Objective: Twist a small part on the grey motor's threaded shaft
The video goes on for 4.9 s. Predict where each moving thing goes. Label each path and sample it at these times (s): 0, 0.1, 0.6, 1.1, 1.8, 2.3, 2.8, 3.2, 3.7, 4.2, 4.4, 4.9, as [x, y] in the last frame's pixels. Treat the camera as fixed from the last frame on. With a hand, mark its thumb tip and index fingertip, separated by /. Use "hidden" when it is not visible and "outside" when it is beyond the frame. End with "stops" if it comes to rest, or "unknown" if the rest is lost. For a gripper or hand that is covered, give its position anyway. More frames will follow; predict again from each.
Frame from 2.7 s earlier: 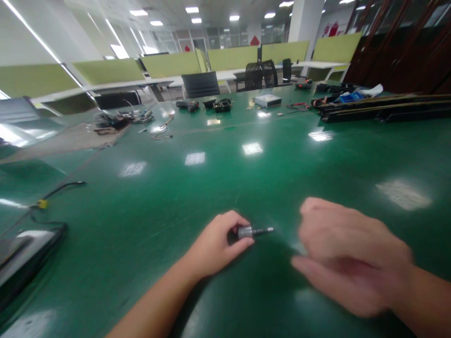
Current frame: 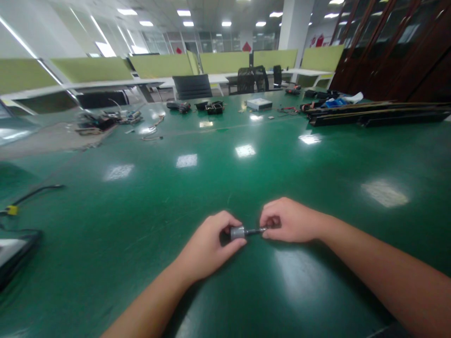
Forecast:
small dark nut: [263, 229] [255, 230] [250, 233] [250, 234] [260, 234] [265, 230] [269, 229] [249, 235] stops
right hand: [265, 237]/[263, 232] [259, 239]/[257, 234] [254, 238]/[249, 235] [252, 241]/[249, 238] [264, 239]/[262, 237] [270, 236]/[266, 234] [273, 235]/[270, 232] [250, 240]/[248, 235] [255, 241]/[250, 238] stops

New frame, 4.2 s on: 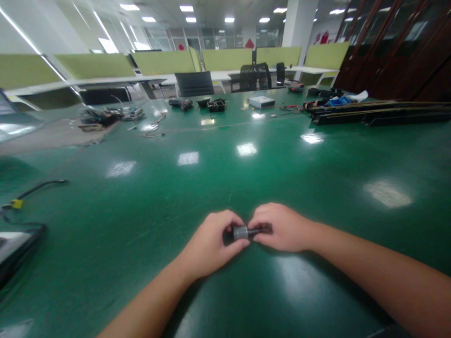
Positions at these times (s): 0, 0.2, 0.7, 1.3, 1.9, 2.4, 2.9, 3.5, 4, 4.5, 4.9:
small dark nut: [252, 232] [252, 232] [253, 232] [254, 232] [255, 230] [256, 231] [256, 230] [265, 229] [274, 226] [270, 227] [268, 227]
right hand: [256, 238]/[251, 235] [257, 238]/[251, 236] [257, 238]/[252, 236] [258, 239]/[253, 235] [258, 238]/[255, 234] [259, 237]/[257, 234] [259, 237]/[258, 234] [270, 235]/[268, 232] [280, 230]/[278, 229] [274, 233]/[271, 230] [272, 234]/[269, 231]

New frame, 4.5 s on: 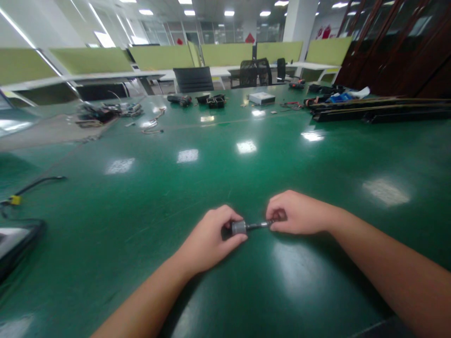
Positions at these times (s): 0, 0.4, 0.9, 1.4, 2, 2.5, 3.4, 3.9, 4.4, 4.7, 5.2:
small dark nut: [270, 223] [268, 223] [251, 226] [250, 224] [251, 224] [251, 225] [251, 225] [252, 225] [253, 225] stops
right hand: [274, 229]/[270, 226] [272, 229]/[269, 227] [255, 233]/[250, 228] [255, 230]/[251, 227] [253, 231]/[250, 228] [254, 232]/[250, 229] [254, 232]/[250, 229] [255, 231]/[251, 229] [259, 230]/[254, 229] [256, 233]/[254, 229] [259, 231]/[257, 228]

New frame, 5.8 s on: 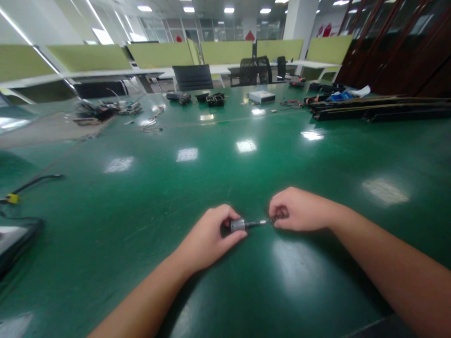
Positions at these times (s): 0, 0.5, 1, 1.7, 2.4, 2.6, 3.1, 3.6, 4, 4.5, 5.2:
small dark nut: [271, 221] [267, 220] [254, 222] [250, 224] [251, 224] [251, 224] [251, 224] [257, 223] [262, 223] stops
right hand: [277, 225]/[274, 224] [270, 227]/[267, 224] [258, 230]/[253, 225] [254, 229]/[249, 226] [253, 229]/[249, 227] [254, 229]/[250, 227] [255, 230]/[253, 227] [260, 229]/[259, 226] [267, 228]/[265, 225] [273, 226]/[271, 224] [268, 228]/[266, 224]

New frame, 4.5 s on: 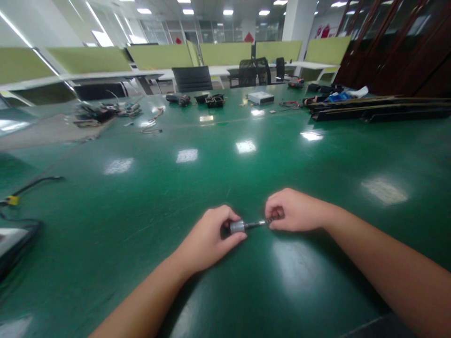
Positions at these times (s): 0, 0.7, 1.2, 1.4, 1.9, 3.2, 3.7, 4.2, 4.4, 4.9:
small dark nut: [268, 221] [265, 222] [257, 223] [253, 223] [250, 224] [251, 225] [253, 224] [265, 222] [271, 219] [259, 223]
right hand: [272, 226]/[270, 224] [268, 228]/[266, 224] [261, 229]/[259, 226] [258, 229]/[254, 225] [253, 230]/[248, 227] [256, 229]/[252, 227] [256, 231]/[254, 227] [268, 228]/[267, 224] [275, 225]/[272, 221] [260, 231]/[258, 226]

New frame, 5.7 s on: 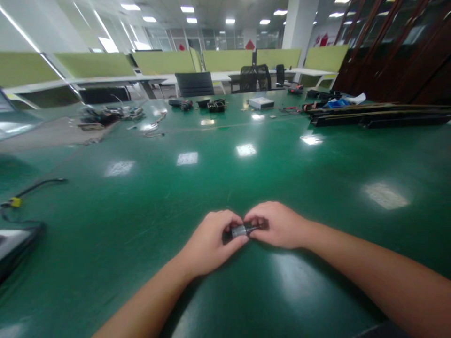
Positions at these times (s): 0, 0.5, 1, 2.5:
small dark nut: [249, 229] [250, 229] [250, 229] [270, 224]
right hand: [253, 235]/[247, 229] [253, 236]/[250, 233] [254, 236]/[251, 232] [273, 231]/[272, 228]

